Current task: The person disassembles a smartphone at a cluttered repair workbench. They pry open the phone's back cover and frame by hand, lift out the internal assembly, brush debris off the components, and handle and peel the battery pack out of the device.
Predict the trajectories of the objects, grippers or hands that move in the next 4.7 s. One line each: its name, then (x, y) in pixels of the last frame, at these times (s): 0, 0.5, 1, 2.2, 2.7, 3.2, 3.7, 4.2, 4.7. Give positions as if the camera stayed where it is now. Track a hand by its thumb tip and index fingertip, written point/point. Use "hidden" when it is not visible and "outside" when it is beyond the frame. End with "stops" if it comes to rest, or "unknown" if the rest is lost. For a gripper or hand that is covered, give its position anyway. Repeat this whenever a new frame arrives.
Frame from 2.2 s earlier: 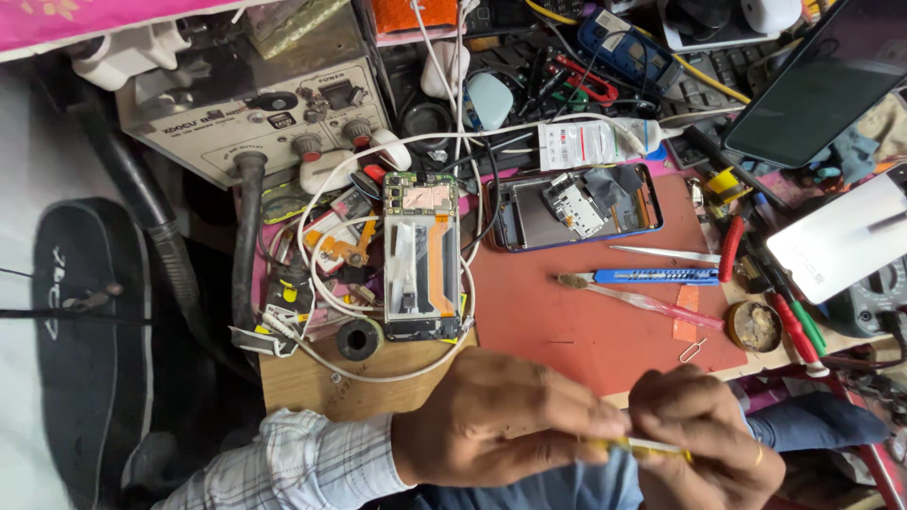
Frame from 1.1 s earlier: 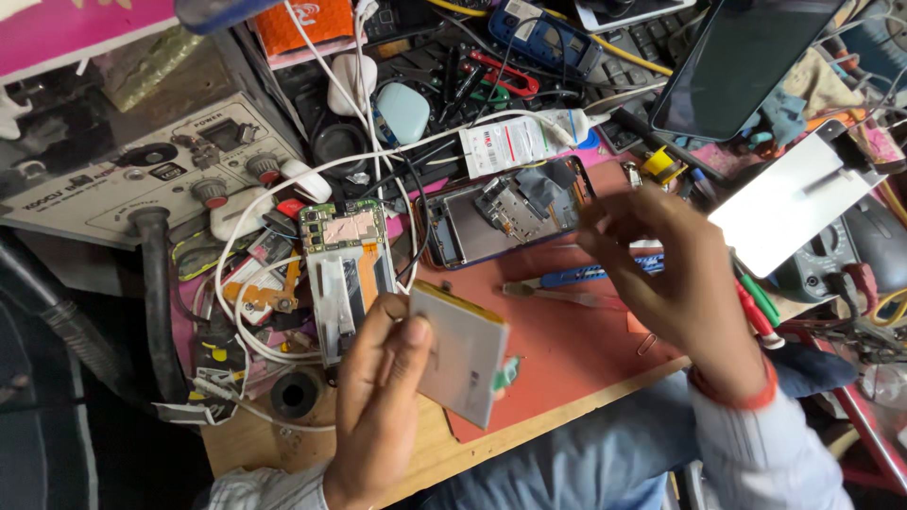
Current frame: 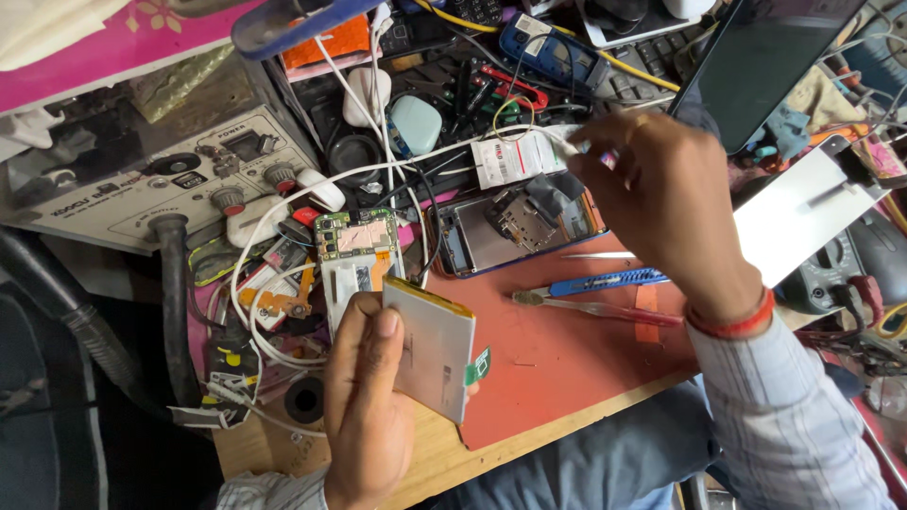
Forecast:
silver phone battery with yellow edges: (427, 348) (412, 344) (560, 419) (633, 338) (558, 349) (560, 357) stops
clear battery film with green tab: (476, 368) (463, 362) (645, 437) hidden hidden hidden hidden hidden hidden
thin metal needle: (523, 364) (523, 364) hidden hidden hidden (563, 365) (580, 233) outside outside
left hand: (384, 320)/(408, 328) (368, 312)/(390, 323) (545, 426)/(560, 385) (522, 370)/(519, 362) (538, 385)/(548, 360) (533, 387)/(550, 370) (530, 384)/(525, 379) (535, 412)/(518, 413) (541, 406)/(524, 411)
right hand: (577, 165)/(578, 142) (573, 178)/(563, 156) (641, 426)/(614, 393) (671, 313)/(655, 308) (598, 322)/(591, 297) (579, 368)/(585, 358) (732, 102)/(772, 96) outside outside

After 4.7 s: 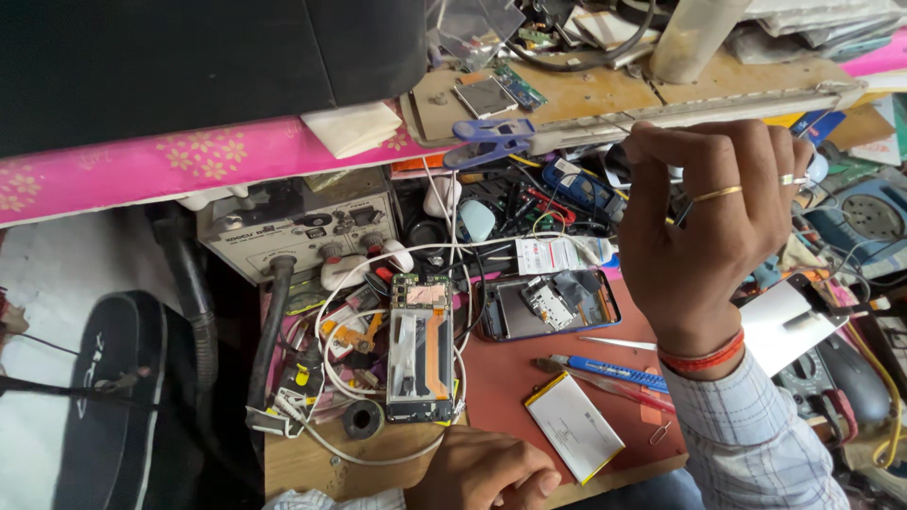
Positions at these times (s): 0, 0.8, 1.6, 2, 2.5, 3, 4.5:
black motherboard cover plate: (556, 300) (556, 300) (556, 300) (565, 303) (595, 334) (607, 430) (603, 426)
left hand: (551, 470)/(535, 473) (553, 480)/(538, 476) (548, 491)/(532, 483) (544, 500)/(524, 487) (526, 453)/(510, 457) (519, 462)/(505, 459) (522, 415)/(506, 365)
right hand: (664, 165)/(649, 162) (624, 245)/(636, 233) (591, 305)/(563, 270) (592, 290)/(588, 283) (661, 348)/(650, 335) (646, 472)/(656, 454) (630, 319)/(630, 314)

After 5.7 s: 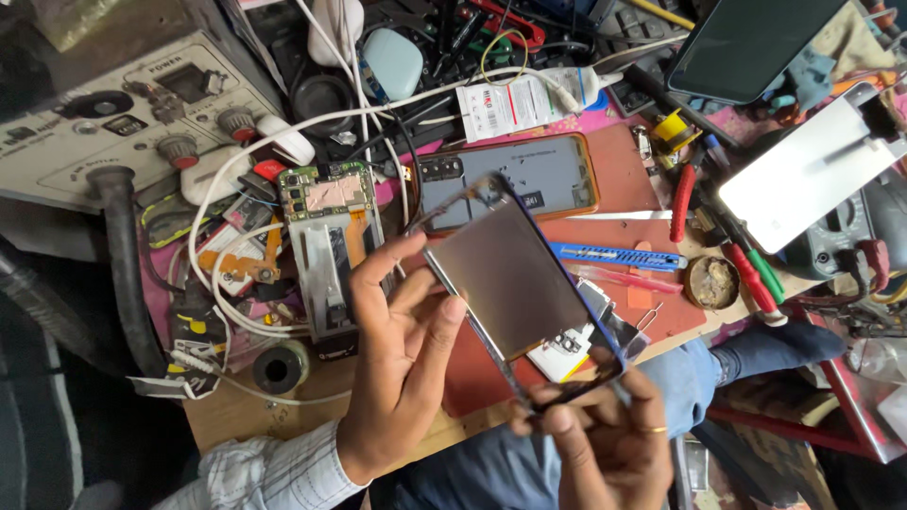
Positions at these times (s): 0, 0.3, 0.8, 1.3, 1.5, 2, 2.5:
blue phone frame with silver panel: (513, 290) (513, 330) (477, 371) (434, 372) (432, 376) (431, 387) (429, 391)
pink toothbrush: (621, 278) (621, 278) (621, 278) (621, 278) (621, 278) (589, 267) (598, 264)
left hand: (455, 305)/(417, 234) (445, 302)/(453, 231) (387, 306)/(467, 229) (423, 282)/(499, 256) (425, 293)/(499, 265) (442, 303)/(512, 279) (444, 305)/(511, 277)
right hand: (563, 415)/(611, 360) (555, 449)/(586, 381) (582, 472)/(534, 430) (647, 363)/(653, 352) (635, 312)/(637, 281) (626, 294)/(631, 263) (643, 292)/(642, 272)

